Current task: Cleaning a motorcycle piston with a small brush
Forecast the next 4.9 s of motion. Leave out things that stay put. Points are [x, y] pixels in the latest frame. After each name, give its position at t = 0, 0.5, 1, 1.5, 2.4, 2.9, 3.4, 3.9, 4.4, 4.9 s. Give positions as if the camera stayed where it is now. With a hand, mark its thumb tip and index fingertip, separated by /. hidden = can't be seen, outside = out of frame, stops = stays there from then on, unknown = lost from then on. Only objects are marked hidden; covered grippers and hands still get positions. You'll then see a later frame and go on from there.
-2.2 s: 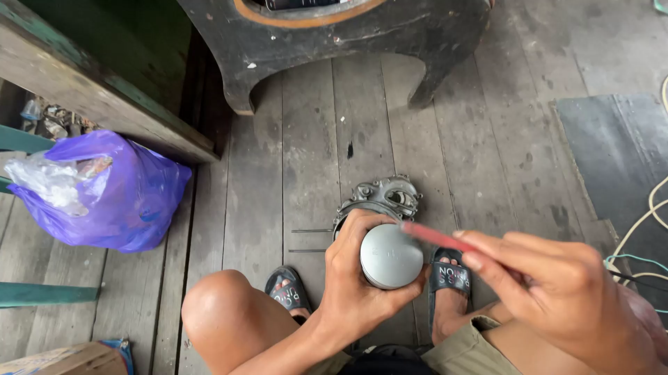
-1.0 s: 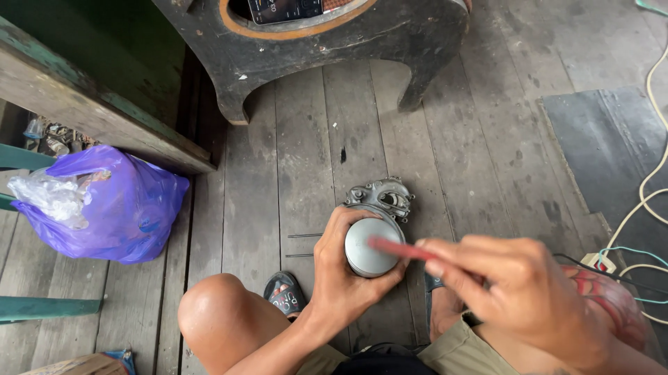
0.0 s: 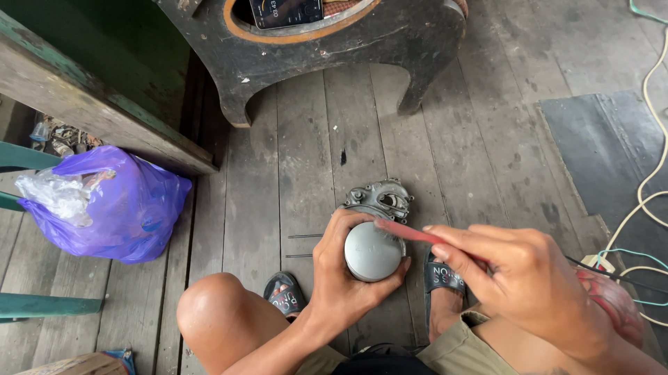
silver metal piston: [373, 251] [373, 253] [375, 251] [373, 252] [355, 261] [353, 267] [353, 256] [365, 273] [371, 271] [363, 245]
small red brush: [433, 241] [430, 251] [422, 261] [419, 265] [398, 261] [403, 272] [421, 267] [431, 255] [447, 252] [439, 245]
left hand: [406, 258]/[378, 226] [405, 259]/[378, 227] [399, 263]/[379, 226] [393, 257]/[378, 223] [374, 264]/[356, 231] [378, 270]/[356, 238] [396, 271]/[364, 234] [387, 291]/[387, 238] [375, 294]/[385, 241] [390, 270]/[361, 201]
right hand: [442, 253]/[430, 229] [441, 266]/[425, 238] [437, 274]/[422, 247] [429, 278]/[414, 250] [410, 274]/[394, 248] [416, 282]/[400, 255] [433, 281]/[420, 253] [444, 266]/[427, 239] [453, 254]/[438, 229] [444, 248]/[432, 223]

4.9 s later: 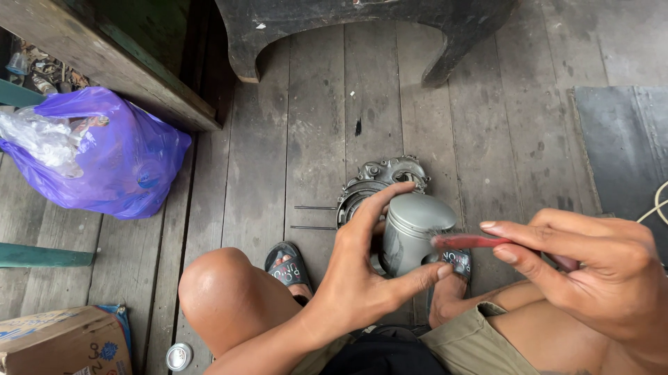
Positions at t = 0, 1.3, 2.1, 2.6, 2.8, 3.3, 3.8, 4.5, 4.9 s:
silver metal piston: [414, 237] [427, 232] [387, 212] [390, 217] [398, 225] [411, 241] [398, 244] [391, 215] [382, 221]
small red brush: [497, 244] [496, 236] [473, 250] [484, 246] [487, 248] [492, 258] [490, 268] [481, 248] [487, 246]
left hand: [447, 269]/[414, 186] [428, 267]/[416, 231] [373, 213]/[386, 189] [378, 225]/[382, 196] [415, 250]/[374, 200] [434, 267]/[413, 251] [419, 271]/[368, 239] [361, 201]/[417, 209] [346, 216]/[388, 191]
right hand: [502, 247]/[491, 218] [498, 244]/[490, 222] [471, 257]/[470, 230] [483, 249]/[481, 228] [484, 250]/[477, 232] [486, 264]/[479, 241] [481, 274]/[473, 243] [473, 258]/[469, 230] [480, 254]/[482, 217]

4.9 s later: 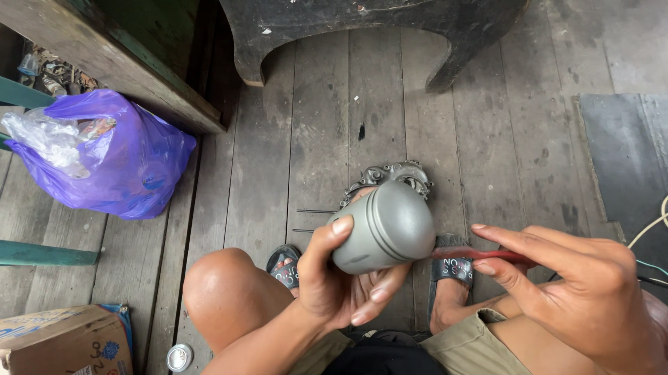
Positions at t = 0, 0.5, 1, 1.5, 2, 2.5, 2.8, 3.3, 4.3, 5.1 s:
silver metal piston: [383, 228] [387, 240] [419, 255] [452, 256] [426, 257] [401, 227] [402, 237] [415, 242] [409, 226] [400, 245]
small red brush: [488, 255] [494, 266] [509, 266] [512, 253] [550, 226] [496, 247] [485, 250] [493, 250] [522, 253] [498, 261]
left hand: [348, 223]/[390, 198] [398, 268]/[360, 217] [473, 296]/[452, 283] [477, 284]/[466, 292] [437, 293]/[412, 226] [366, 212]/[427, 224] [365, 219]/[431, 247] [388, 245]/[407, 218] [387, 212]/[412, 217] [358, 205]/[450, 224]
right hand: [482, 263]/[484, 226] [482, 274]/[469, 245] [509, 276]/[496, 248] [509, 264]/[503, 239] [558, 234]/[533, 233] [497, 258]/[481, 246] [491, 257]/[480, 249] [498, 256]/[488, 254] [521, 263]/[501, 244] [489, 270]/[479, 212]

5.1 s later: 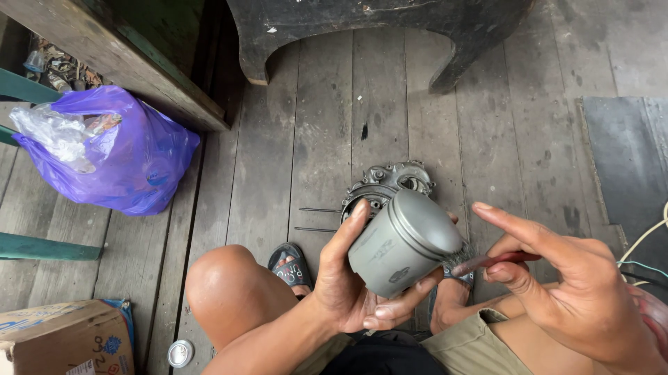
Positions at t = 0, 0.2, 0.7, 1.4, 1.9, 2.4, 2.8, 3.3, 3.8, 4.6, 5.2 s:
silver metal piston: [404, 243] [403, 247] [424, 246] [405, 235] [384, 235] [404, 247] [403, 248] [404, 258] [418, 255] [426, 262] [431, 271]
small red brush: [501, 259] [497, 259] [502, 267] [499, 255] [502, 251] [509, 257] [501, 257] [508, 248] [500, 266] [495, 291] [506, 232]
left hand: [362, 202]/[454, 223] [370, 211]/[453, 225] [442, 284]/[415, 195] [379, 206]/[447, 214] [347, 208]/[427, 212] [374, 202]/[443, 209] [374, 229]/[443, 212] [392, 279]/[452, 222] [428, 288]/[441, 231] [444, 280]/[433, 216] [443, 271]/[439, 236]
right hand: [492, 268]/[482, 210] [496, 265]/[489, 210] [496, 274]/[495, 201] [494, 262]/[492, 206] [497, 260]/[498, 216] [504, 262]/[505, 245] [492, 262]/[494, 251] [499, 259]/[505, 240] [493, 273]/[496, 270] [487, 297]/[479, 289] [499, 229]/[498, 222]

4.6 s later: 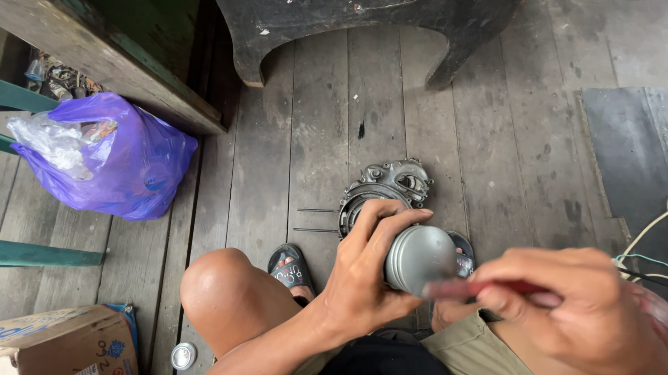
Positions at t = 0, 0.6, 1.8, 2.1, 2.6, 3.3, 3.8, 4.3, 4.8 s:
silver metal piston: [417, 260] [422, 270] [396, 247] [397, 245] [384, 237] [392, 237] [379, 227] [375, 235] [394, 240]
small red brush: [488, 289] [499, 229] [459, 272] [480, 257] [472, 268] [462, 263] [459, 252] [512, 249] [499, 252]
left hand: [436, 279]/[423, 214] [434, 269]/[430, 234] [378, 211]/[426, 208] [385, 220]/[420, 200] [376, 231]/[390, 183] [409, 251]/[385, 188] [404, 236]/[369, 178] [403, 251]/[390, 216] [416, 259]/[422, 216]
right hand: [480, 294]/[472, 287] [492, 226]/[491, 219] [460, 279]/[451, 262] [478, 264]/[467, 252] [475, 275]/[457, 259] [459, 265]/[465, 252] [466, 251]/[460, 242] [508, 253]/[509, 238] [492, 257]/[498, 245]

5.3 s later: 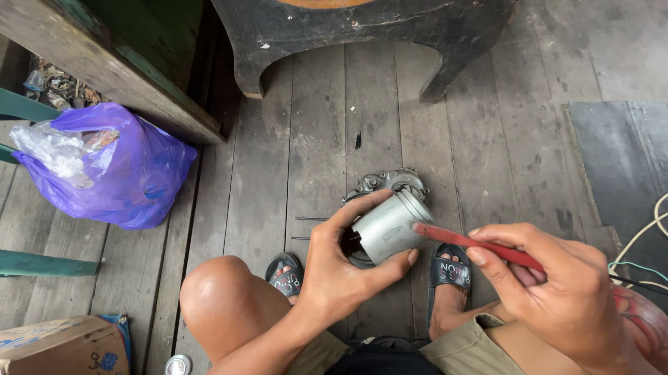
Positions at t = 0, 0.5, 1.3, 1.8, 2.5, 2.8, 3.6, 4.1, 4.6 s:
silver metal piston: [391, 227] [406, 244] [387, 236] [391, 235] [396, 235] [403, 244] [411, 237] [416, 243] [403, 236]
small red brush: [480, 248] [483, 248] [481, 259] [479, 246] [473, 265] [481, 240] [499, 290] [489, 296] [494, 266]
left hand: [412, 253]/[395, 195] [425, 267]/[408, 206] [412, 247]/[368, 196] [416, 251]/[382, 202] [409, 254]/[387, 215] [417, 276]/[385, 234] [423, 262]/[430, 241] [426, 252]/[442, 235] [391, 248]/[417, 216]
right hand: [474, 251]/[479, 238] [479, 254]/[483, 238] [475, 264]/[482, 251] [475, 249]/[477, 241] [469, 270]/[467, 257] [480, 249]/[481, 243] [495, 293]/[482, 279] [475, 301]/[458, 284] [499, 269]/[494, 272]

